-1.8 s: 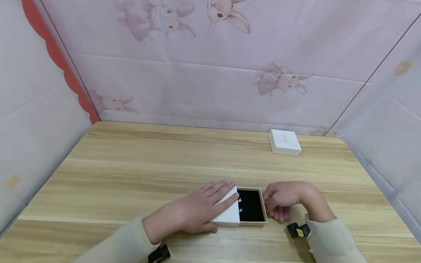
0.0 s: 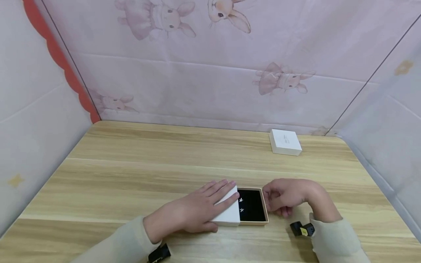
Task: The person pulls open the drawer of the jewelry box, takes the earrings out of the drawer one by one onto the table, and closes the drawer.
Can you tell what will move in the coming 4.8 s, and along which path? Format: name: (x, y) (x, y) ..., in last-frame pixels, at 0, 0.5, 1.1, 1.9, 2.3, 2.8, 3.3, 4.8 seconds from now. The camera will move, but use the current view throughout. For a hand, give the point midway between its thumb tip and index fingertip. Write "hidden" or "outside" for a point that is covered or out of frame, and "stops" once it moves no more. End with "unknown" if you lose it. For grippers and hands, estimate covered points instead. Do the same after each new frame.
small silver star earring: (241, 199) (241, 199) (241, 199) (241, 198) (241, 198) (243, 199) (246, 196) (262, 188)
right hand: (266, 207) (247, 187) (240, 200) (241, 200) (242, 199) (243, 199) (247, 196) (262, 188)

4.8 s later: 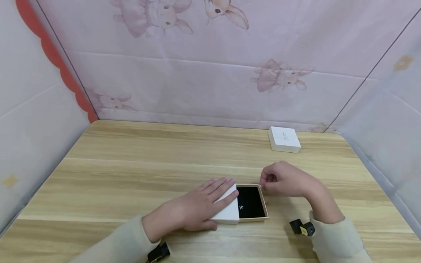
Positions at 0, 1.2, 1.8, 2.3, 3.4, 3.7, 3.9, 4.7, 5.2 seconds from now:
small silver star earring: (261, 186) (269, 192) (271, 194) (271, 195) (271, 194) (271, 194) hidden hidden hidden
right hand: (261, 186) (269, 192) (271, 194) (271, 193) (267, 185) (253, 185) (247, 192) (242, 207) (243, 207)

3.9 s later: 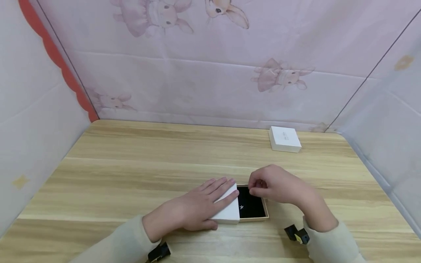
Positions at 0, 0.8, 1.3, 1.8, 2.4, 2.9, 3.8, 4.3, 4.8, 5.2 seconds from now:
small silver star earring: (241, 207) (241, 207) (241, 207) (242, 208) (240, 207) (241, 208) (244, 206) (249, 203) (255, 201) (260, 199)
right hand: (247, 191) (243, 206) (243, 207) (244, 206) (243, 205) (244, 205) (246, 204) (251, 202) (257, 201) (264, 198)

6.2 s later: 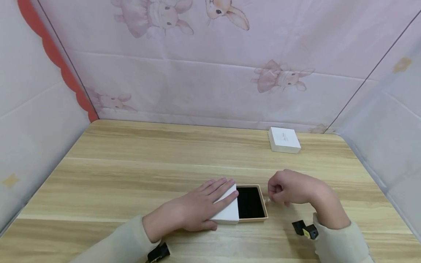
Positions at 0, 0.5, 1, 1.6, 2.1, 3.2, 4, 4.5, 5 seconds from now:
right hand: (272, 198) (275, 200) (276, 203) (276, 204) (277, 204) (267, 202) (265, 205) (261, 206) (258, 206)

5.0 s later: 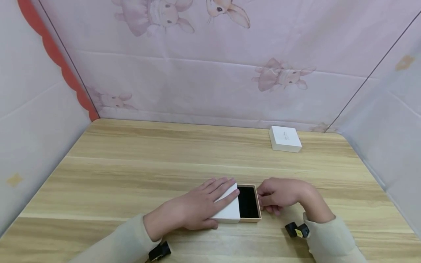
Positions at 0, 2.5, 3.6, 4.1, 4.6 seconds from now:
right hand: (259, 205) (251, 206) (249, 205) stops

